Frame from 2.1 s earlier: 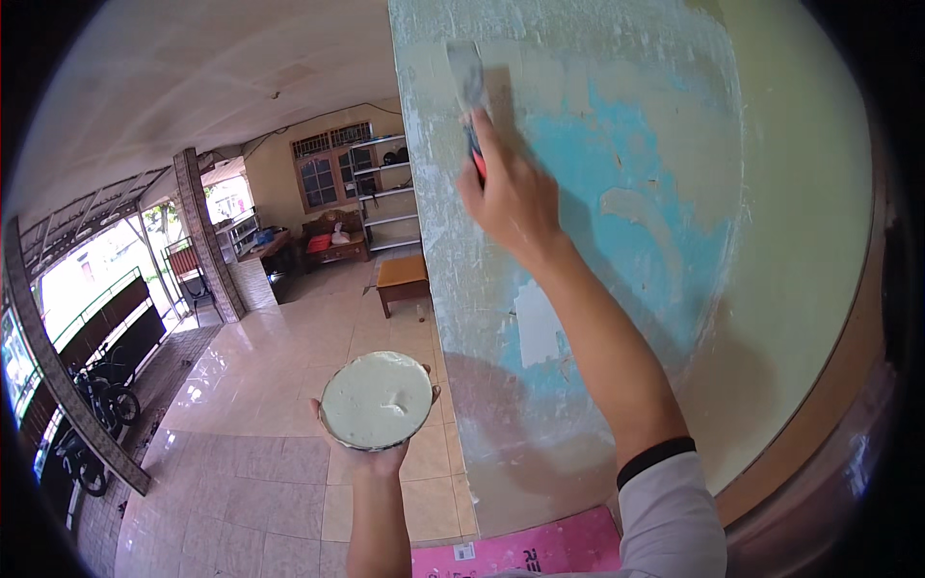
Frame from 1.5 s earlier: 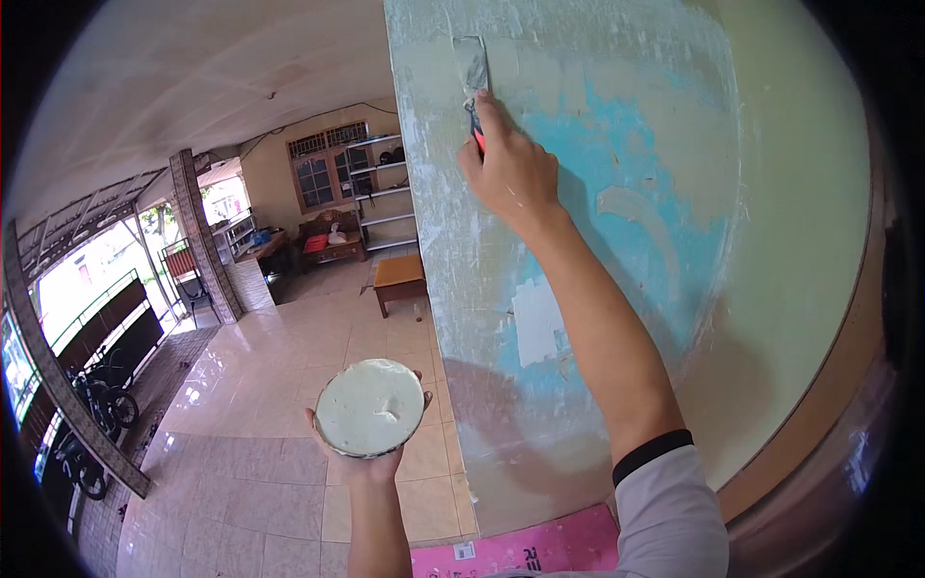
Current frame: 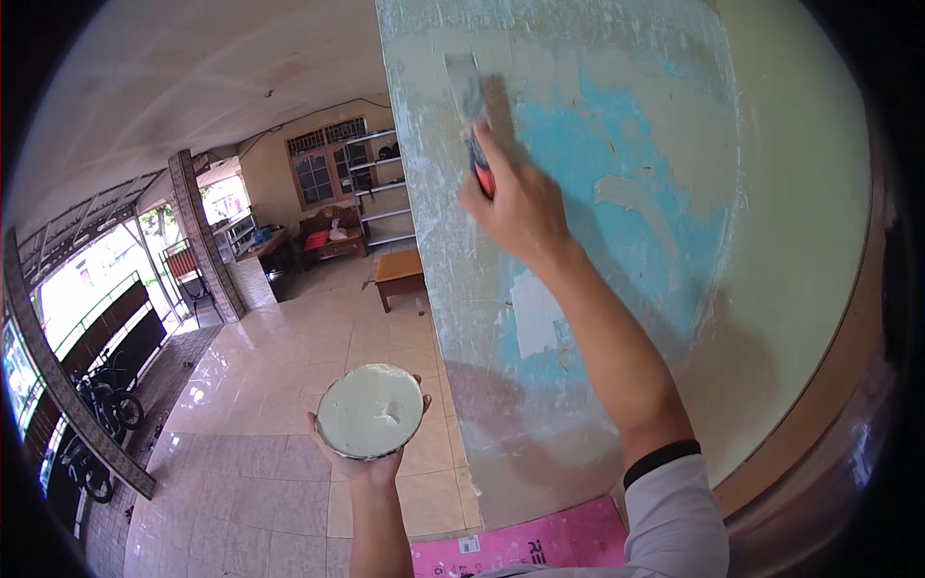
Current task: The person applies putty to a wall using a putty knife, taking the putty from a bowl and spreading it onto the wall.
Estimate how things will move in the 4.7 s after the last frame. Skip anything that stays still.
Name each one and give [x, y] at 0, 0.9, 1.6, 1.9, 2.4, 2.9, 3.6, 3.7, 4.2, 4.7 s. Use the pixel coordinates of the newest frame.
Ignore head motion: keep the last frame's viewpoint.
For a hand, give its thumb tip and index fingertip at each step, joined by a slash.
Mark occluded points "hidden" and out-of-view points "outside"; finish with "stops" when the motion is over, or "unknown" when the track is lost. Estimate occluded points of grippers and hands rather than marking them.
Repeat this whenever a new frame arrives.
putty knife with black and red handle: [473, 121] [464, 157] [453, 113] [450, 144] [441, 149] [464, 146] [483, 126] [468, 77] stops
right hand: [468, 180]/[476, 124] [460, 204]/[468, 151] [453, 169]/[459, 120] [449, 192]/[456, 144] [440, 197]/[449, 149] [459, 191]/[471, 144] [475, 181]/[486, 132] [468, 136]/[478, 91] [474, 133]/[487, 88] [470, 137]/[479, 89]

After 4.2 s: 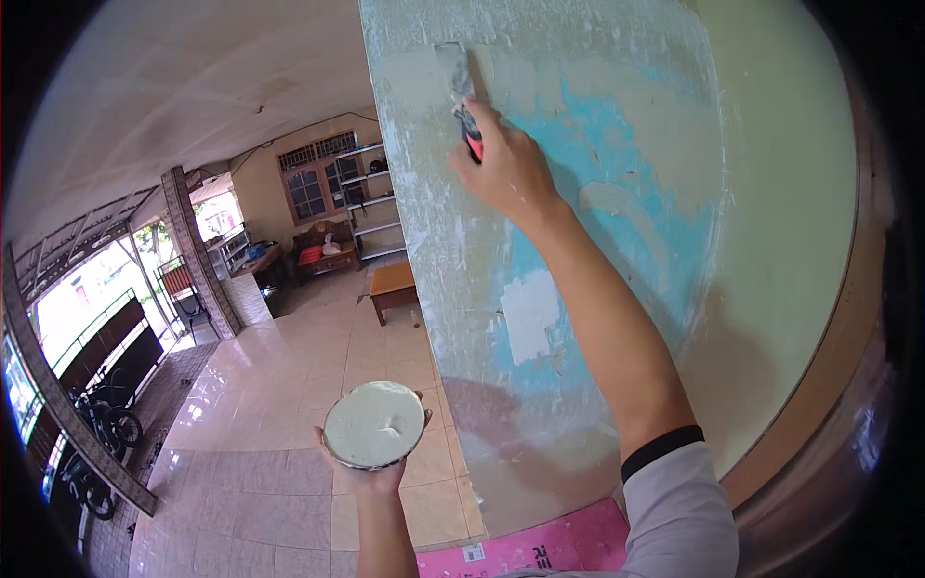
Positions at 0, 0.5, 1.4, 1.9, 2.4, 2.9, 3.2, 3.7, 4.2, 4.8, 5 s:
putty knife with black and red handle: [462, 100] [456, 101] [456, 150] [459, 164] [459, 181] [438, 181] [517, 293] [602, 391] [629, 391] [629, 406] [627, 395]
round bowl of putty: [374, 426] [375, 426] [377, 430] [378, 429] [376, 426] [386, 424] [424, 423] [524, 414] [546, 427] stops
left hand: [312, 429]/[354, 389] [312, 429]/[352, 391] [312, 430]/[356, 394] [314, 429]/[359, 391] [312, 428]/[361, 388] [321, 426]/[369, 386] [358, 424]/[408, 380] [458, 415]/[499, 378] [488, 431]/[523, 394] [486, 438]/[516, 401] [491, 428]/[523, 392]
right hand: [462, 156]/[473, 111] [458, 160]/[465, 112] [452, 197]/[459, 146] [454, 211]/[463, 160] [459, 222]/[466, 175] [449, 229]/[446, 182] [543, 334]/[529, 283] [620, 399]/[612, 381] [643, 398]/[635, 384] [649, 409]/[635, 400] [647, 393]/[634, 385]

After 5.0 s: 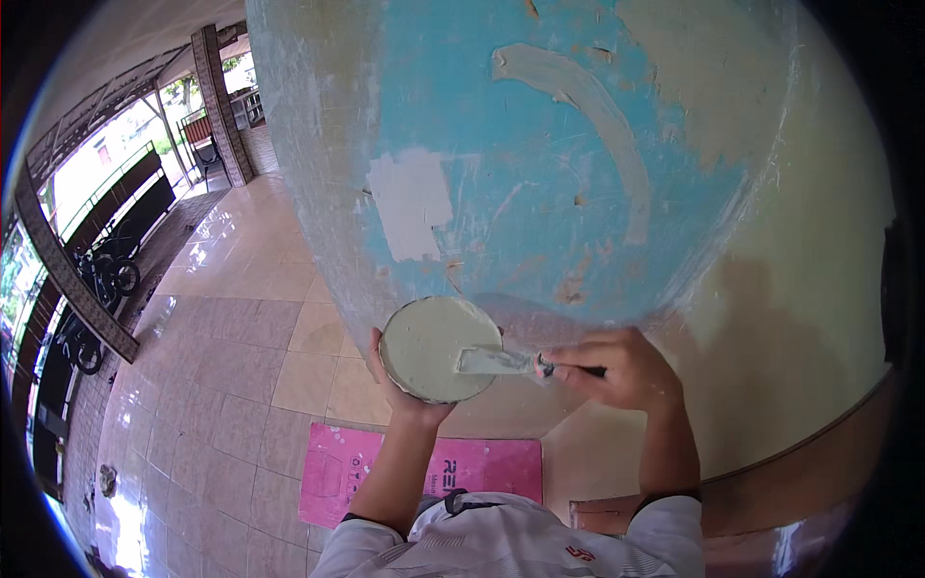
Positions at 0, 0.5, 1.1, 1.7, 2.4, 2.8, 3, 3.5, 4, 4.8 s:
putty knife with black and red handle: [532, 364] [513, 326] [532, 326] [550, 314] [577, 263] [570, 190] [556, 183] [549, 12] outside outside
round bowl of putty: [441, 350] [431, 325] [434, 329] [448, 330] [471, 310] [452, 264] [441, 249] [388, 230] [366, 233] [370, 237]
left hand: [373, 332]/[428, 303] [360, 311]/[419, 276] [366, 312]/[424, 280] [376, 313]/[436, 282] [387, 285]/[451, 252] [354, 245]/[436, 199] [339, 232]/[421, 184] [302, 217]/[384, 170] [285, 224]/[351, 175] [291, 232]/[358, 187]
right hand: [560, 375]/[547, 355] [546, 333]/[532, 317] [560, 334]/[547, 317] [581, 316]/[560, 314] [601, 292]/[589, 279] [595, 236]/[590, 189] [595, 211]/[557, 187] [543, 73]/[571, 25] [562, 45]/[605, 9] [520, 23]/outside

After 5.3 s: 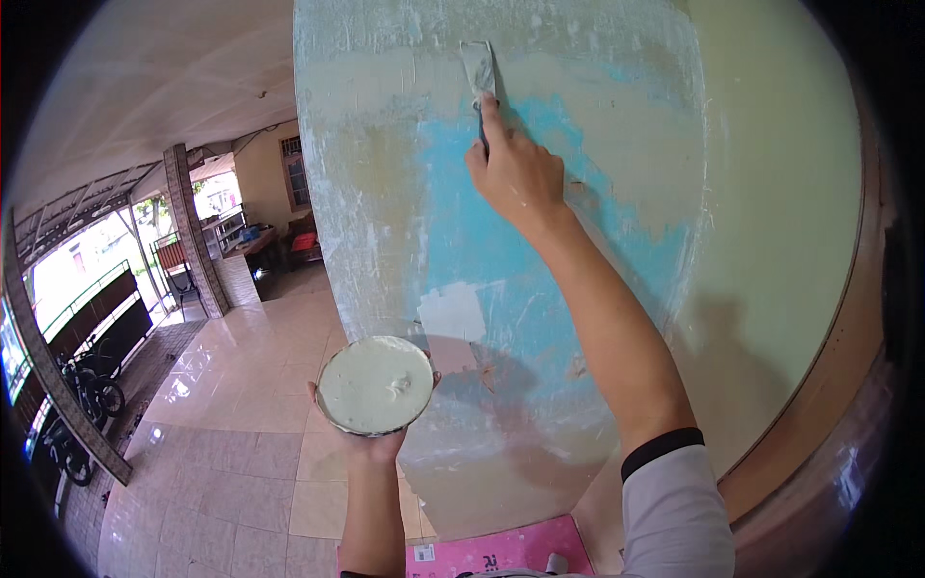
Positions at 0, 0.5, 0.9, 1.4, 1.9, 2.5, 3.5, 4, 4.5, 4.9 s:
putty knife with black and red handle: [484, 100] [479, 107] [483, 115] [477, 122] [481, 132] [478, 113] [471, 111] [465, 115] [488, 119] [491, 172]
round bowl of putty: [376, 386] [370, 390] [364, 397] [356, 402] [352, 403] [346, 402] [348, 408] stops
left hand: [302, 386]/[360, 341] [301, 390]/[353, 349] [299, 395]/[346, 354] [292, 402]/[338, 360] [287, 407]/[332, 366] [283, 408]/[330, 365] [285, 414]/[327, 373] [283, 416]/[322, 375] [279, 421]/[312, 382] [289, 417]/[326, 377]
right hand: [480, 153]/[491, 101] [477, 161]/[489, 108] [480, 170]/[494, 114] [474, 183]/[488, 124] [477, 190]/[488, 137] [472, 166]/[484, 119] [464, 163]/[476, 115] [461, 169]/[471, 120] [484, 173]/[492, 128] [485, 215]/[496, 164]

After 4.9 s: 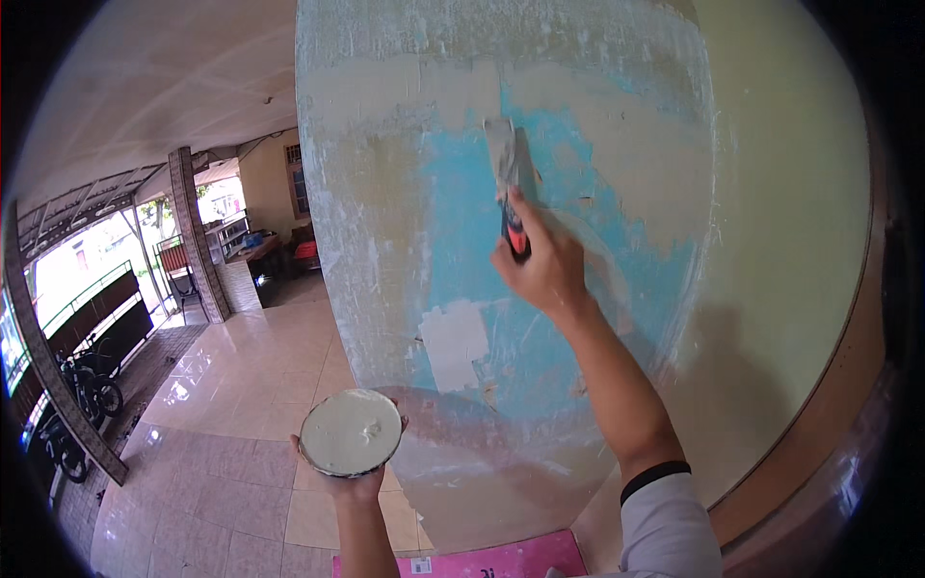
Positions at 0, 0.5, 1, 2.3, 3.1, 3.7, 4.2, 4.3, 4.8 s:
putty knife with black and red handle: [509, 189] [507, 204] [509, 213] [517, 421] [491, 478] [496, 480] [510, 457] [506, 461] [511, 445]
round bowl of putty: [351, 433] [352, 436] [353, 438] [392, 470] [405, 476] [403, 477] [412, 475] [415, 475] [422, 475]
left hand: [292, 435]/[330, 396] [292, 440]/[330, 402] [294, 440]/[333, 402] [324, 453]/[384, 420] [337, 462]/[393, 435] [337, 463]/[395, 437] [342, 462]/[398, 435] [342, 462]/[398, 434] [350, 461]/[399, 434]
right hand: [502, 235]/[514, 181] [503, 247]/[512, 198] [507, 259]/[514, 210] [535, 439]/[525, 419] [523, 485]/[503, 467] [534, 483]/[516, 467] [543, 455]/[522, 447] [540, 461]/[520, 448] [548, 451]/[526, 432]

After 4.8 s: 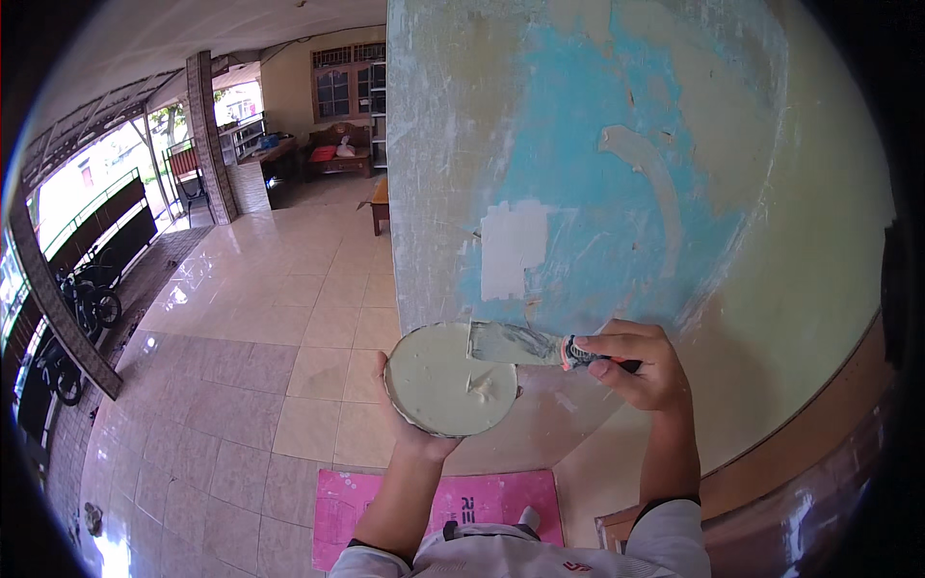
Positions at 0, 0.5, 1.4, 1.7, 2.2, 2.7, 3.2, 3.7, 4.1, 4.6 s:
putty knife with black and red handle: [559, 351] [541, 349] [573, 72] [578, 32] [573, 25] [582, 23] [586, 32] [583, 41] [566, 94] [569, 109]
round bowl of putty: [451, 379] [453, 379] [425, 322] [410, 326] [399, 325] [404, 332] [401, 334] [393, 337] stops
left hand: [375, 359]/[432, 332] [375, 358]/[438, 329] [347, 302]/[418, 269] [330, 311]/[402, 271] [323, 313]/[393, 276] [330, 318]/[389, 285] [328, 324]/[388, 290] [325, 329]/[378, 296] [318, 332]/[374, 297] [322, 328]/[380, 290]
right hand: [594, 364]/[578, 340] [576, 346]/[545, 348] [573, 126]/[588, 75] [568, 66]/[590, 32] [561, 55]/[584, 23] [563, 60]/[587, 28] [567, 75]/[588, 43] [565, 84]/[584, 47] [552, 124]/[571, 86] [558, 138]/[573, 103]

